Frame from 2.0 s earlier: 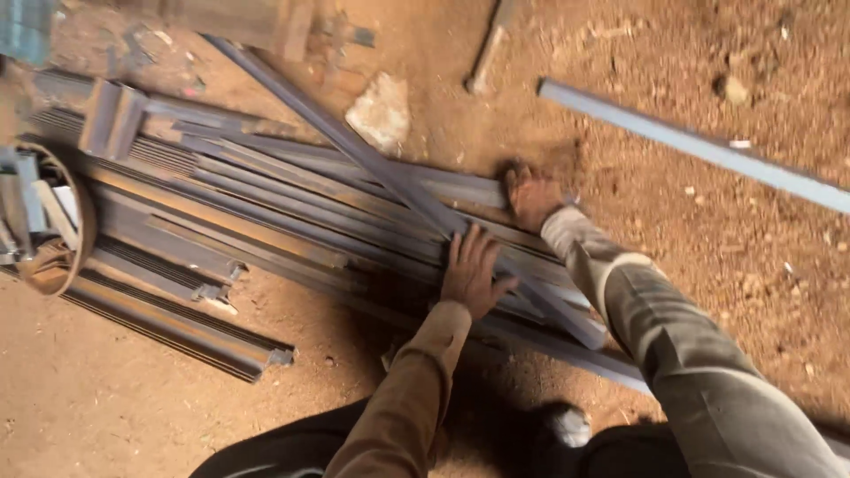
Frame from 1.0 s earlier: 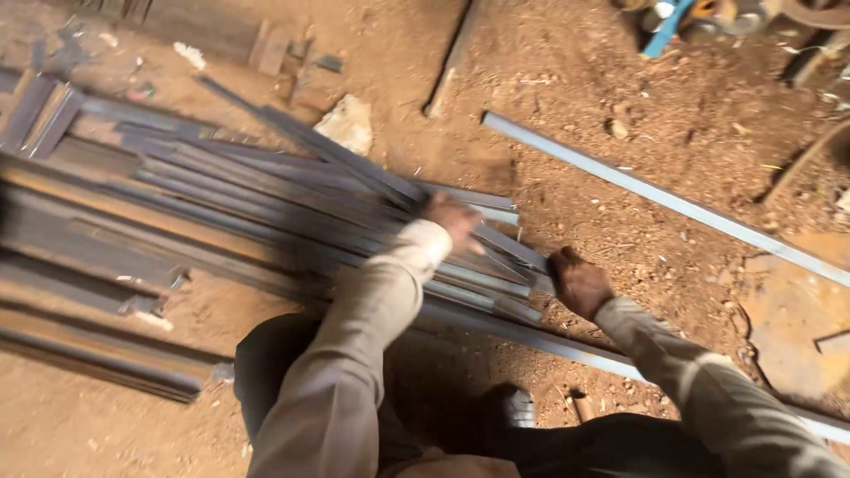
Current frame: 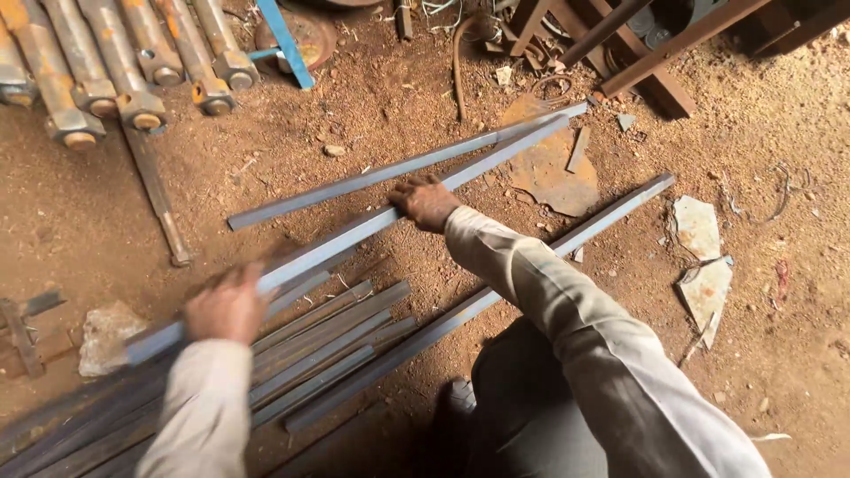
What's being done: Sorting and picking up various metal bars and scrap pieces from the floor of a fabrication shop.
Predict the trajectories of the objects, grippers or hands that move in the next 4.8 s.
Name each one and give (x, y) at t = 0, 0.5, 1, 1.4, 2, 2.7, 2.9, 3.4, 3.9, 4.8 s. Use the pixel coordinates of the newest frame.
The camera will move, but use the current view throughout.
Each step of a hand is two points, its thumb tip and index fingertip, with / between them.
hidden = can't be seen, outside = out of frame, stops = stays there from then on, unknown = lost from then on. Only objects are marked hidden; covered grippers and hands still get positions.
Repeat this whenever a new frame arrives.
grey steel angle bar: (369, 224) (403, 201) (418, 181) (401, 163) (349, 178) (349, 178) (349, 178) hidden hidden hidden
grey steel angle bar: hidden hidden hidden (135, 347) (133, 350) (276, 258) (307, 229) (348, 182) (364, 179) (374, 173)
left hand: (278, 290)/(258, 267) (263, 305)/(237, 280) (265, 287)/(242, 251) (200, 380)/(158, 362) (199, 351)/(177, 342) (226, 308)/(220, 288) (277, 264)/(264, 240) (272, 228)/(264, 211) (286, 217)/(282, 207) (295, 205)/(290, 202)
right hand: (403, 217)/(387, 202) (432, 199)/(414, 187) (353, 229)/(339, 217) (357, 192)/(354, 183) (313, 272)/(342, 255) (434, 205)/(437, 186) (415, 198)/(419, 192) (430, 157)/(421, 152) (442, 162)/(430, 150) (437, 156)/(427, 146)

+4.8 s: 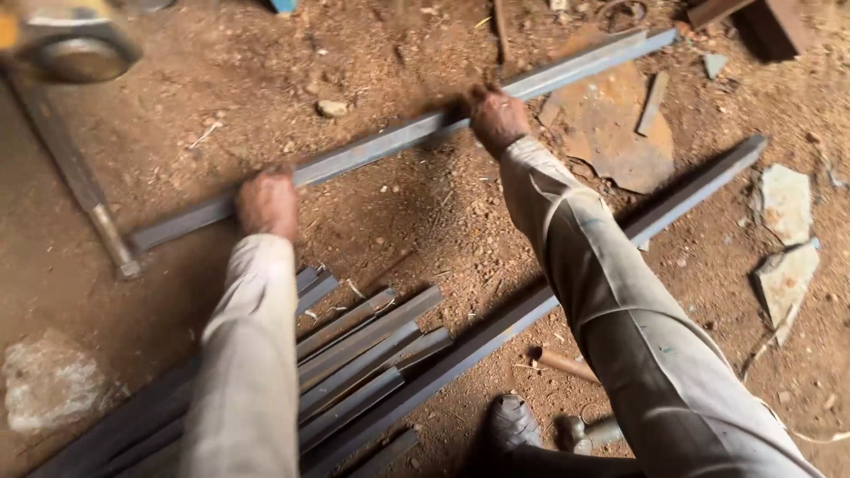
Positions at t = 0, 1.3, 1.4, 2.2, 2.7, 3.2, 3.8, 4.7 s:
grey steel angle bar: (398, 137) (425, 129) (425, 129) (425, 129) (425, 129) hidden hidden hidden
blue-grey steel angle bar: hidden (65, 477) outside (363, 463) (466, 384) (479, 116) (489, 89) (454, 138)
grey steel angle bar: hidden hidden hidden (86, 461) (86, 461) hidden hidden (142, 430)
left hand: (290, 181)/(283, 176) (245, 330)/(224, 327) (237, 332)/(218, 325) (341, 352)/(320, 285) (336, 253)/(319, 212) (340, 183)/(336, 148) (320, 169)/(320, 159) (251, 337)/(229, 322)
right hand: (476, 110)/(462, 95) (296, 371)/(300, 354) (292, 390)/(296, 374) (455, 266)/(449, 279) (651, 121)/(628, 126) (535, 75)/(517, 80) (505, 86)/(500, 97) (419, 237)/(411, 212)

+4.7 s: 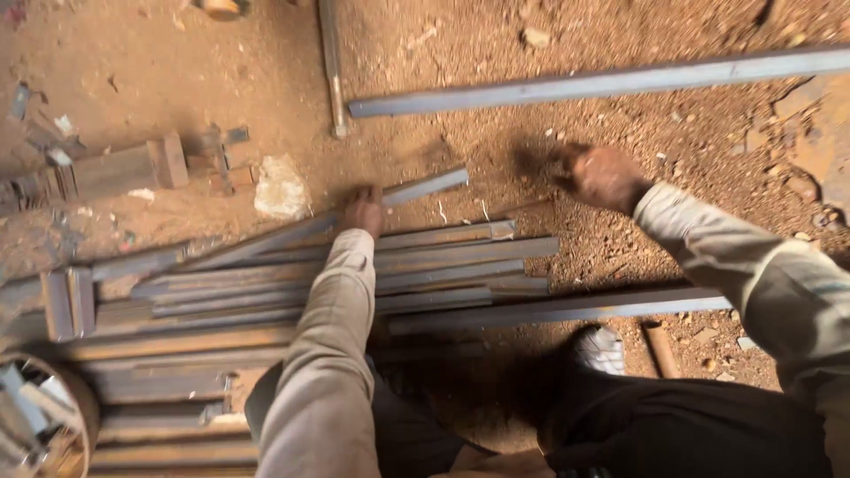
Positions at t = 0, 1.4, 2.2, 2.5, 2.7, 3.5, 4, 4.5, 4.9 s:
grey steel angle bar: (305, 230) (525, 129) (629, 80) (620, 79) (589, 96) (589, 96) (589, 96) hidden hidden
blue-grey steel angle bar: hidden hidden (314, 259) (314, 259) (314, 259) (367, 240) (516, 177) (588, 87) (596, 92)
left hand: (387, 208)/(377, 191) (463, 159)/(455, 132) (432, 118)/(426, 91) (424, 124)/(423, 92) (437, 215)/(426, 200) (464, 224)/(458, 202) (397, 209)/(396, 189) (463, 115)/(466, 89) (484, 93)/(479, 90)
right hand: (547, 179)/(552, 154) (565, 114)/(564, 96) (656, 90)/(639, 63) (638, 130)/(642, 75) (627, 133)/(637, 75) (495, 211)/(489, 198) (638, 142)/(631, 127) (733, 71)/(726, 63) (730, 81)/(721, 63)

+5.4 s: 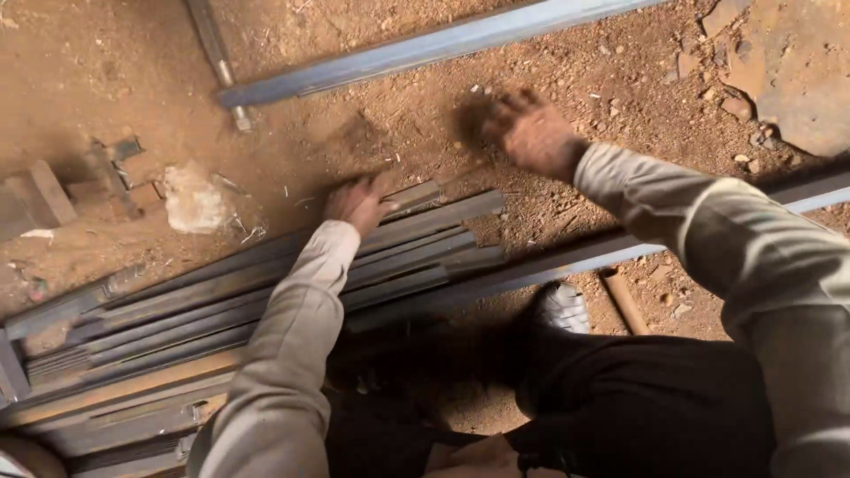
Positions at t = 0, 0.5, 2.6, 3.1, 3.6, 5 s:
grey steel angle bar: (272, 248) (215, 264) (480, 51) (480, 51) (480, 51) hidden
rusty grey steel angle bar: (299, 262) (299, 262) (275, 276) (343, 234) (443, 130) (348, 161)
left hand: (401, 204)/(386, 180) (380, 184)/(369, 178) (388, 259)/(368, 227) (407, 228)/(393, 196) (301, 183)/(296, 163) (363, 253)/(341, 241)
right hand: (513, 139)/(497, 114) (411, 201)/(383, 172) (460, 188)/(443, 167) (478, 197)/(485, 190) (607, 49)/(602, 32) (571, 102)/(569, 103)

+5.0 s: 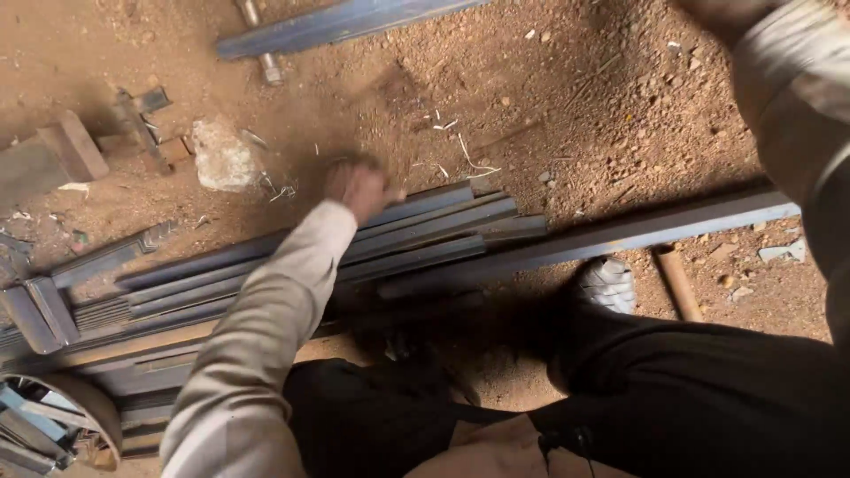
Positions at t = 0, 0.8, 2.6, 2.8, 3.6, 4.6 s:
blue-grey steel angle bar: (299, 239) (342, 202) outside stops
blue-grey steel angle bar: (325, 254) (325, 254) (325, 254) (309, 250) (376, 183) (486, 20)
left hand: (404, 185)/(380, 173) (444, 180)/(428, 137) (409, 166)/(388, 150) (392, 229)/(373, 209) (440, 173)/(423, 155) (368, 100)/(363, 60)
right hand: (653, 12)/(650, 14) (478, 142)/(459, 117) (630, 36)/(630, 22) (574, 59)/(576, 39) (472, 153)/(479, 132) outside

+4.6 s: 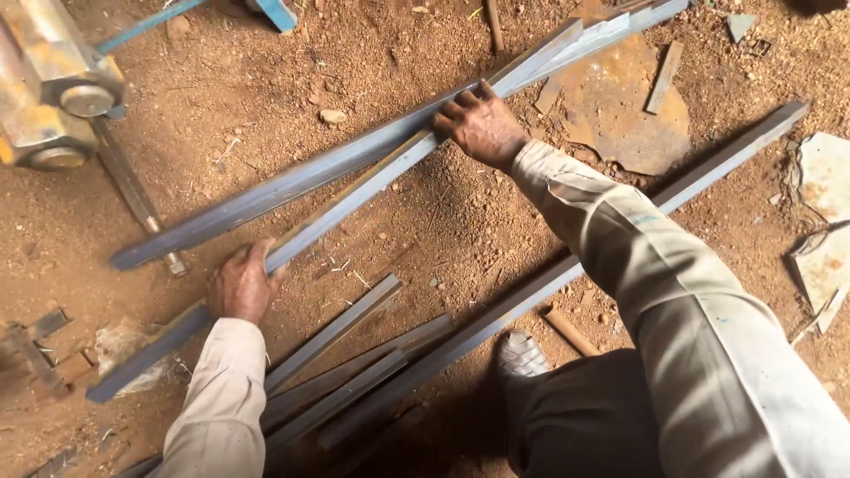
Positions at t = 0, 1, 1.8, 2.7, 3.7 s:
blue-grey steel angle bar: (361, 190) (362, 145) (329, 157) stops
rust-spotted grey steel angle bar: (272, 380) (272, 380) (272, 380) (373, 264) (379, 263)
grey steel angle bar: (272, 445) (272, 445) (272, 445) (272, 445) (235, 465)
left hand: (283, 269)/(272, 240) (305, 165)/(301, 148) (337, 273)/(319, 255) (295, 324)/(290, 310) (382, 358)/(372, 354)
right hand: (451, 132)/(437, 120) (490, 77)/(487, 77) (476, 103)/(453, 108) (500, 183)/(502, 174) (433, 307)/(407, 298)

